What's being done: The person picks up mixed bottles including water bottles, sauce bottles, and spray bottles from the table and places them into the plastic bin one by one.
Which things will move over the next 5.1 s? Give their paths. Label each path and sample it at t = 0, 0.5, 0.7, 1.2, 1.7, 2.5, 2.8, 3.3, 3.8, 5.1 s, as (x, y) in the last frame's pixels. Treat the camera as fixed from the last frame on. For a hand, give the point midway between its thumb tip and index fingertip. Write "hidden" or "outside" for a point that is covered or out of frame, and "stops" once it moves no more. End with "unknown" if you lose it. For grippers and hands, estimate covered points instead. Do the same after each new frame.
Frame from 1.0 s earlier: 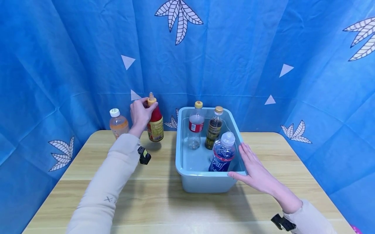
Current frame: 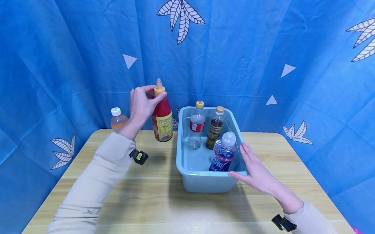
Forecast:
red sauce squeeze bottle with yellow cap: (162, 116) (168, 110) (172, 109) (184, 110) (194, 116) (197, 128) (197, 132) (197, 137) (197, 140) (198, 143)
left hand: (160, 89) (167, 82) (171, 80) (184, 81) (195, 89) (199, 104) (199, 109) (200, 117) (199, 120) (200, 124)

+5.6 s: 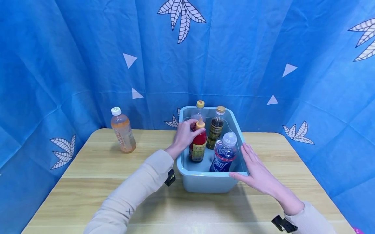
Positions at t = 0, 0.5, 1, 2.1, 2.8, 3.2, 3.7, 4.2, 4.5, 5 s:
left hand: (200, 126) (200, 127) (200, 127) (199, 124) (191, 124) (183, 125) (167, 128) (147, 128) (136, 127) (121, 123)

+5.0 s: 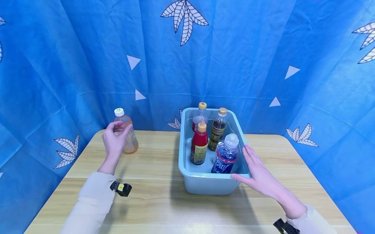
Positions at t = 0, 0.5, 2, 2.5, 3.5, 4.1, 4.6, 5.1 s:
clear orange drink bottle with white cap: (126, 131) (126, 131) (126, 132) (126, 132) (132, 130) (139, 128) (146, 128) (154, 127)
left hand: (124, 124) (115, 117) (115, 111) (115, 110) (122, 105) (129, 102) (137, 100) (145, 96)

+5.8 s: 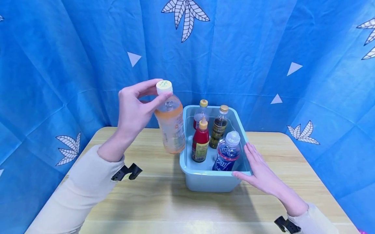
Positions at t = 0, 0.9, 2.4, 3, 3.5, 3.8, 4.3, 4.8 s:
clear orange drink bottle with white cap: (171, 121) (198, 129) (204, 151) (205, 153) stops
left hand: (164, 87) (196, 97) (205, 128) (206, 132) (206, 133) (206, 134) (206, 136) (206, 137)

